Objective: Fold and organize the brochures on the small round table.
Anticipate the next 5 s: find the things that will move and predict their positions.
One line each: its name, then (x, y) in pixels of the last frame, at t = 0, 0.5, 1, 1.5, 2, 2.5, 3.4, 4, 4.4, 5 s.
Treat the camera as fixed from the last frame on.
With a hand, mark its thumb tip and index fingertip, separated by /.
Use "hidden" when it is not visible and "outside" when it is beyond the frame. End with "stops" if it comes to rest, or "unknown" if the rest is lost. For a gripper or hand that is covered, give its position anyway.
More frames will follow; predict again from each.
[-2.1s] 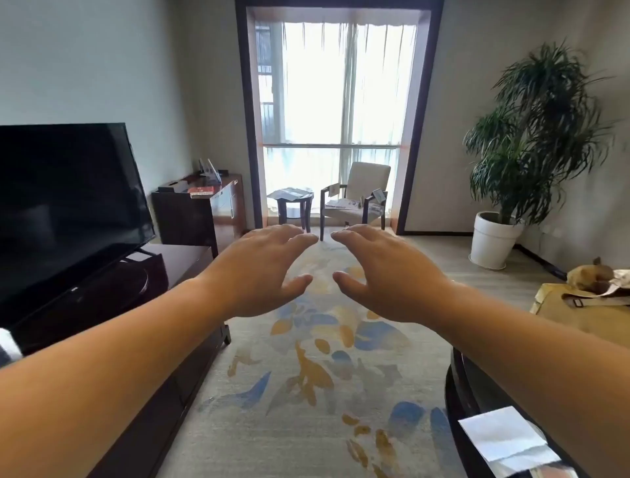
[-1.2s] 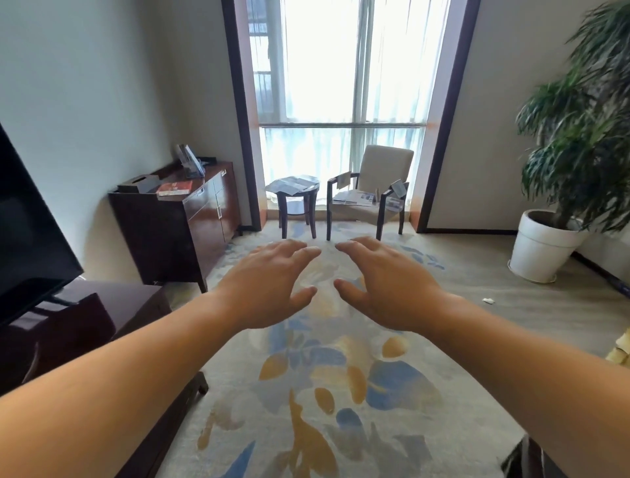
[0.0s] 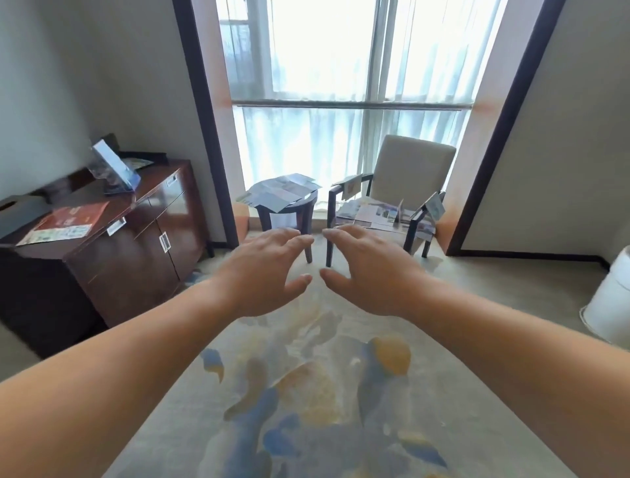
left hand: (314, 274)/(313, 233) (287, 183)/(287, 165) (289, 154)/(290, 142) (286, 141)/(286, 133) (281, 135)/(281, 131) (289, 136)/(288, 132) (293, 169)/(292, 168) (297, 182)/(294, 180) (295, 187)/(293, 185) (296, 176)/(292, 176)
right hand: (316, 267)/(318, 225) (285, 180)/(288, 165) (289, 148)/(292, 139) (287, 136)/(288, 130) (282, 132)/(284, 128) (291, 132)/(292, 130) (296, 165)/(297, 165) (297, 183)/(299, 180) (296, 190)/(299, 180) (300, 179)/(296, 178)

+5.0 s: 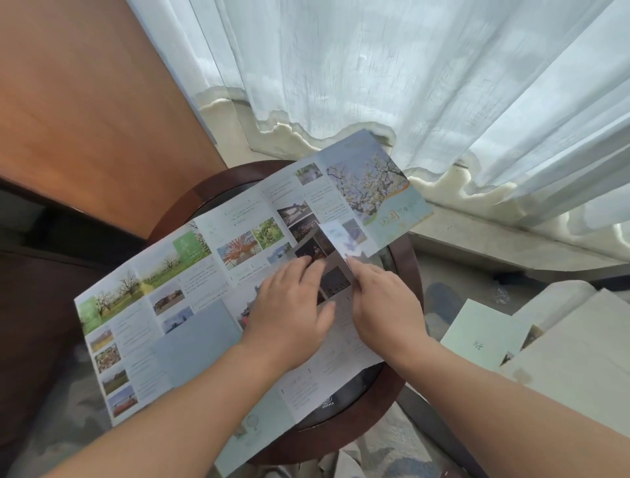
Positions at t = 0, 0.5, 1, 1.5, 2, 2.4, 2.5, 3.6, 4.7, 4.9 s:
teal brochure with horse statue cover: (295, 350) (289, 328) (282, 338) (282, 343) (291, 322) (306, 323) (318, 326) (340, 344) (339, 363) (339, 363)
brochure with white blossom cover: (239, 258) (239, 258) (239, 258) (239, 258) (239, 258) (239, 258) (239, 258) (239, 258) (231, 239) (233, 238)
left hand: (336, 295)/(323, 253) (244, 277)/(258, 265) (232, 282)/(218, 255) (231, 293)/(241, 264) (255, 283)/(249, 255) (274, 290)/(273, 265) (288, 304)/(277, 280) (353, 360)/(348, 318) (270, 291)/(259, 254) (271, 290)/(261, 255)
right hand: (356, 281)/(342, 256) (300, 267)/(343, 215) (301, 278)/(288, 265) (297, 284)/(326, 244) (314, 273)/(300, 256) (334, 276)/(321, 268) (348, 285)/(340, 282) (356, 344)/(378, 283) (325, 227)/(378, 187) (328, 226)/(377, 188)

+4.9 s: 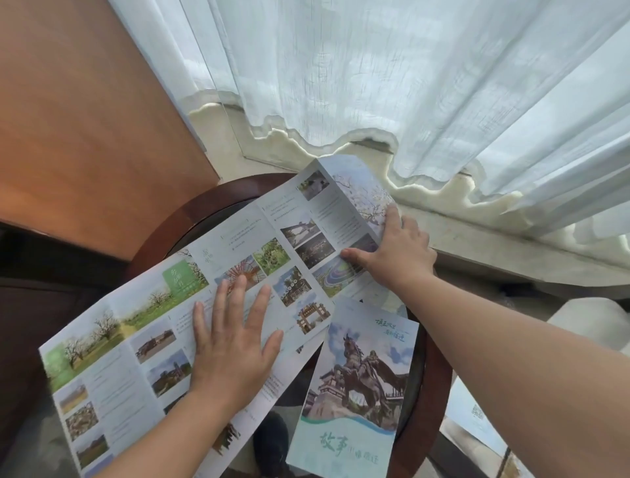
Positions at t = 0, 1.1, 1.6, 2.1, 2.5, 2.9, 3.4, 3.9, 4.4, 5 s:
brochure with white blossom cover: (241, 291) hidden hidden hidden hidden hidden (367, 477) (365, 441) (367, 430) (350, 420)
left hand: (277, 328)/(263, 283) (246, 262)/(250, 251) (69, 262)/(107, 216) (140, 298)/(155, 231) (150, 274)/(158, 224) (271, 323)/(256, 338) (320, 397)/(306, 376) (324, 385)/(310, 364) (378, 371)/(367, 325) outside/(354, 420)
right hand: (341, 248)/(393, 204) (278, 281)/(328, 212) (239, 242)/(228, 224) (223, 253)/(262, 203) (273, 260)/(256, 229) (364, 280)/(357, 271) (383, 393)/(390, 348) (374, 379)/(402, 324) (374, 384)/(379, 325) (371, 397)/(382, 326)

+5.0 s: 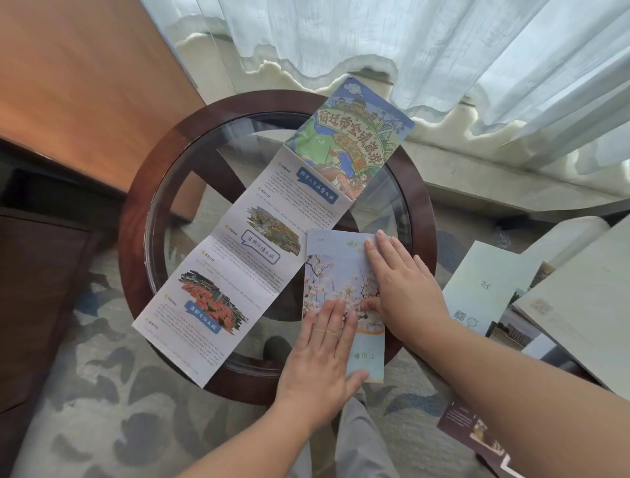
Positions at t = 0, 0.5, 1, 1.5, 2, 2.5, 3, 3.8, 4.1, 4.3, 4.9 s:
colorful cartoon map brochure: (275, 233) (275, 233) (275, 233) (267, 231) (225, 208) (224, 235) (240, 238) (234, 234) stops
left hand: (364, 370)/(345, 315) (379, 321)/(348, 263) (293, 303)/(270, 257) (244, 297)/(209, 252) (188, 228)/(174, 206) (171, 230)/(169, 218) (251, 211)/(226, 174) (246, 262)/(216, 216) (271, 217)/(239, 172) (276, 215)/(243, 168) (260, 264)/(234, 218)
right hand: (360, 295)/(371, 233) (358, 296)/(370, 232) (344, 273)/(354, 224) (295, 218)/(326, 159) (263, 159)/(253, 153) (239, 287)/(235, 281) (257, 262)/(243, 181) (264, 272)/(241, 182) (272, 264)/(246, 184) (268, 263)/(251, 180) (268, 257)/(258, 166)

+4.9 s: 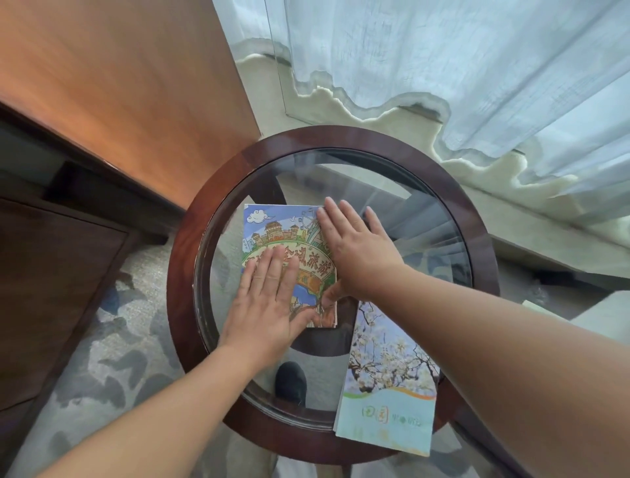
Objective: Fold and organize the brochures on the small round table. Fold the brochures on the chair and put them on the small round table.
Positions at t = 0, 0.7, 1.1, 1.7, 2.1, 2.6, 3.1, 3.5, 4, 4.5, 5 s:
beige booklet with food illustration: outside outside outside outside outside outside outside outside (403, 315) (399, 308) (390, 362)
left hand: (313, 305)/(290, 252) (422, 352)/(429, 273) outside outside outside outside outside outside (378, 310)/(360, 318) (379, 307)/(354, 314) (375, 352)/(344, 339)
right hand: (319, 297)/(321, 202) (471, 372)/(511, 289) outside outside outside outside outside outside (445, 341)/(469, 334) (436, 322)/(452, 321) (419, 359)/(451, 329)

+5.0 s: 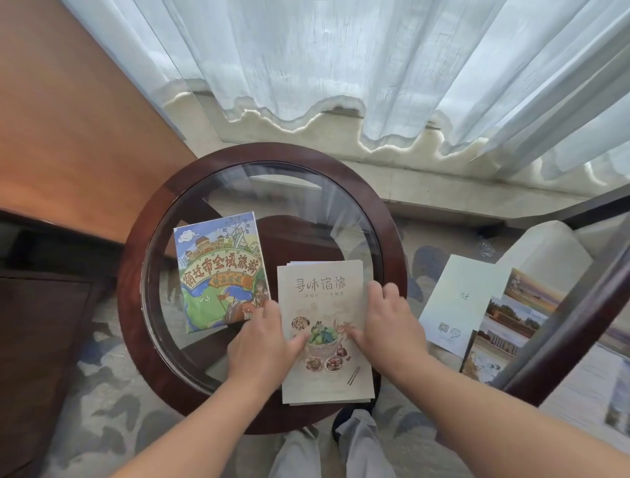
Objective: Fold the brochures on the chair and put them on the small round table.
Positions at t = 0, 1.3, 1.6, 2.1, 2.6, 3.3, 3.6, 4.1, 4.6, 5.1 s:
pale blue booklet with landscape illustration: outside outside outside outside outside outside outside (519, 331) (322, 319) (326, 326)
left hand: (308, 326)/(278, 321) (364, 380)/(345, 327) (380, 342)/(374, 306) outside outside outside outside (568, 378)/(579, 355) (295, 328)/(307, 318) (303, 326)/(279, 332)
right hand: (345, 322)/(364, 290) (352, 323)/(348, 262) (395, 352)/(411, 303) outside outside outside outside outside (383, 338)/(401, 298) (352, 333)/(361, 292)

